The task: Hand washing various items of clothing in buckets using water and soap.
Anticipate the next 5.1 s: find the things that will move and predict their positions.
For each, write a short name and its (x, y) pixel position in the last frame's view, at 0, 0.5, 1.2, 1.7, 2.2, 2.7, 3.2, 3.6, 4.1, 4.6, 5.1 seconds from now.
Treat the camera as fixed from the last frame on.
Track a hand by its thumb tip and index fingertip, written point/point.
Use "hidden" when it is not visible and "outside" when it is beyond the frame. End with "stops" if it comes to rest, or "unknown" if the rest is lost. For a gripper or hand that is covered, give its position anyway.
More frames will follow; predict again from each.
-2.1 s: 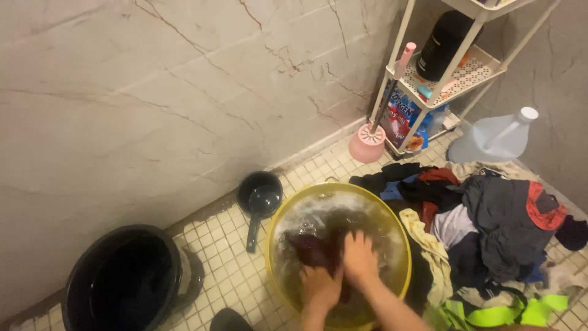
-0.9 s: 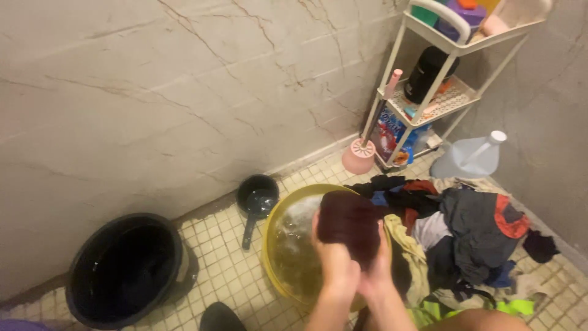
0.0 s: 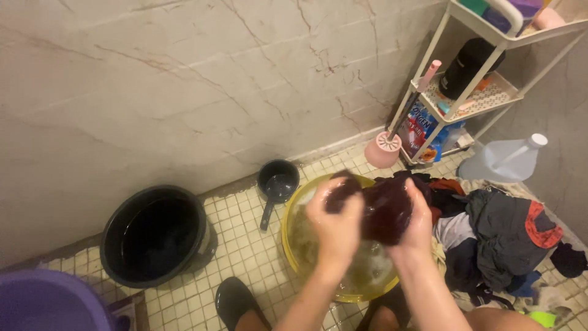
maroon garment: (379, 210) (387, 216) (222, 214) (162, 228) stops
small pale yellow cloth: (439, 257) (439, 257) (439, 257) (439, 257) (415, 234) (495, 180) (321, 222) (327, 238) (335, 251) (330, 244) (336, 253)
left hand: (356, 194)/(349, 182) (435, 270)/(436, 264) (157, 216)/(158, 223) (365, 197)/(361, 189) (402, 221)/(404, 217) (401, 188)/(392, 190) (323, 223)/(317, 221) (316, 219)/(321, 221) (327, 227)/(335, 233) (321, 224)/(332, 233) (347, 264)/(323, 227)
right hand: (407, 184)/(386, 180) (353, 199)/(355, 204) (206, 190)/(193, 201) (379, 173)/(375, 170) (408, 259)/(415, 247) (482, 157)/(467, 165) (333, 234)/(342, 206) (333, 243)/(338, 241) (344, 213)/(348, 228) (303, 267)/(306, 259) (351, 239)/(357, 239)

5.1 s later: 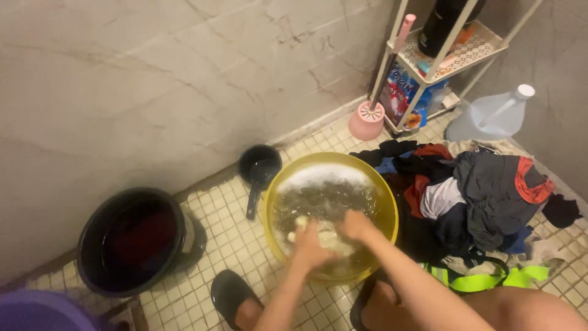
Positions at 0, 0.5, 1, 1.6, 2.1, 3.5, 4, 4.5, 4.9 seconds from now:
small pale yellow cloth: (323, 239) (342, 199) (335, 196) (248, 215) (193, 226) hidden hidden (121, 255) (121, 255)
large dark gray garment: (492, 197) (492, 197) (492, 197) (492, 197) (492, 197) (498, 179) (470, 130) outside (319, 220)
small orange-red cloth: (530, 187) (530, 187) (530, 187) (530, 187) (530, 187) (533, 186) (468, 187) (393, 188) (324, 190)
left hand: (334, 249)/(307, 214) (332, 212)/(329, 183) (320, 188)/(327, 182) (456, 259)/(422, 244) (225, 242)/(225, 242) (468, 205)/(462, 201) (512, 183)/(459, 119) (306, 82)/(306, 42) (296, 208)/(290, 186)
right hand: (339, 221)/(345, 221) (351, 173)/(338, 176) (334, 187)/(337, 185) (318, 216)/(330, 227) (244, 213)/(249, 189) (491, 202)/(500, 201) unknown

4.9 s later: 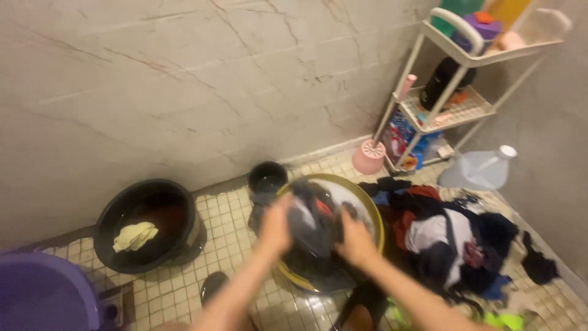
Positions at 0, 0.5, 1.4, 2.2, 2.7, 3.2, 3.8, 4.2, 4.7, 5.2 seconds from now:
large dark gray garment: (314, 230) (308, 228) (311, 209) (348, 127) (325, 242) (309, 228) (361, 185) (433, 93) (301, 86) (305, 211)
small orange-red cloth: (322, 208) hidden hidden (344, 273) hidden hidden hidden hidden (354, 228) hidden
left hand: (295, 221)/(294, 200) (303, 263)/(303, 252) (247, 220)/(261, 213) (247, 4)/(275, 20) (318, 257)/(313, 244) (314, 290)/(310, 278) (369, 198)/(346, 155) (431, 34)/(423, 6) (277, 25)/(263, 7) (297, 236)/(301, 204)
right hand: (338, 246)/(341, 203) (337, 254)/(334, 246) (354, 197)/(351, 204) (521, 14)/(481, 19) (338, 254)/(326, 234) (329, 263)/(325, 254) (359, 175)/(350, 153) (332, 241)/(352, 182) (359, 164)/(348, 160) (337, 222)/(330, 202)

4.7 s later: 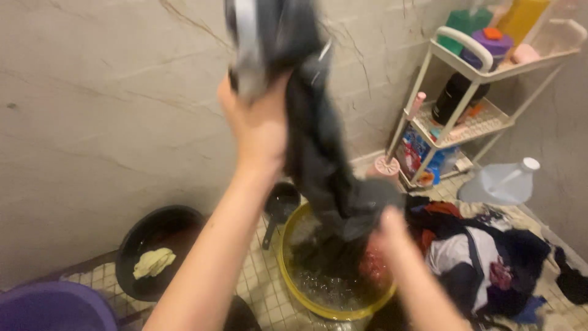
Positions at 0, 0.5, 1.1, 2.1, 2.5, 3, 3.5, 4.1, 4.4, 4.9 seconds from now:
large dark gray garment: (317, 143) (337, 256) (348, 275) (441, 164) (362, 193) (362, 203) (348, 215) (362, 248) (352, 258) (251, 230)
left hand: (290, 76)/(276, 61) (315, 264)/(318, 230) (347, 291)/(332, 244) (347, 217)/(329, 196) (326, 174)/(346, 164) (311, 249)/(327, 231) (307, 210)/(312, 197) (402, 313)/(400, 308) (380, 310)/(386, 306) (223, 271)/(223, 239)
right hand: (375, 191)/(364, 187) (356, 249)/(347, 228) (369, 262)/(366, 252) (557, 138)/(496, 106) (421, 237)/(397, 218) (408, 168)/(384, 159) (406, 199)/(379, 195) (319, 220)/(319, 220) (306, 231)/(308, 228) (227, 185)/(222, 198)

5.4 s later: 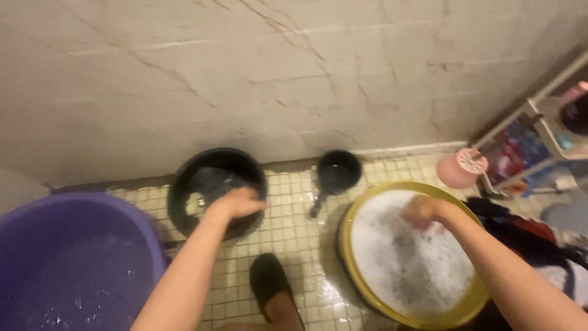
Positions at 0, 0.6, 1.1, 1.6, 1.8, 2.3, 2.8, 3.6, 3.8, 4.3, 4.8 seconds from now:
small orange-red cloth: hidden hidden hidden hidden (375, 283) (388, 257) (376, 259) (441, 242) (435, 221) (439, 200) (345, 211)
left hand: (269, 207)/(256, 202) (388, 248)/(384, 242) (388, 274)/(382, 244) (382, 270)/(386, 239) (392, 251)/(390, 224) (387, 244)/(408, 238) (382, 265)/(378, 231) (460, 238)/(476, 255) (461, 230)/(476, 227) outside (398, 275)/(392, 268)
right hand: (408, 224)/(410, 223) (376, 275)/(380, 266) (361, 276)/(359, 267) (350, 261)/(346, 255) (372, 261)/(366, 256) (391, 283)/(400, 274) (410, 258)/(413, 261) (498, 221)/(496, 221) (484, 226)/(488, 240) (495, 206)/(491, 213) (353, 214)/(357, 226)

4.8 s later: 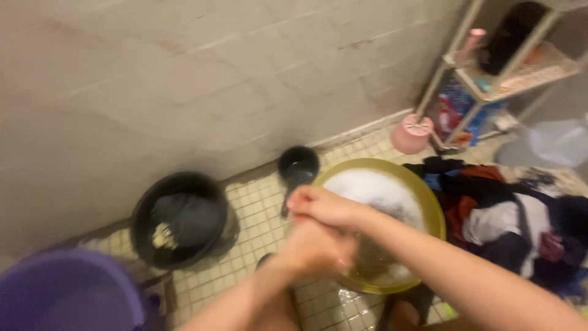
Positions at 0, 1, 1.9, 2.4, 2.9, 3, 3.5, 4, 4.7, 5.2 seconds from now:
small orange-red cloth: (301, 204) (158, 231) stops
black and white garment: (507, 230) (507, 230) (398, 173) (354, 225) (417, 180) (458, 136) (395, 217) (359, 222) (393, 185) (350, 212)
left hand: (340, 251)/(334, 246) (459, 219)/(454, 211) (371, 181)/(365, 165) (342, 250)/(334, 219) (366, 191)/(355, 187) (373, 190)/(372, 185) (358, 186)/(361, 183) (353, 227)/(346, 218) (403, 178)/(418, 128) (348, 227)/(351, 214)
right hand: (288, 206)/(296, 216) (496, 239)/(539, 220) (461, 176)/(450, 160) (369, 247)/(364, 219) (451, 136)/(443, 127) (565, 33)/(527, 47) (429, 182)/(430, 163) (368, 246)/(371, 230) (410, 175)/(403, 169) (363, 235)/(365, 207)

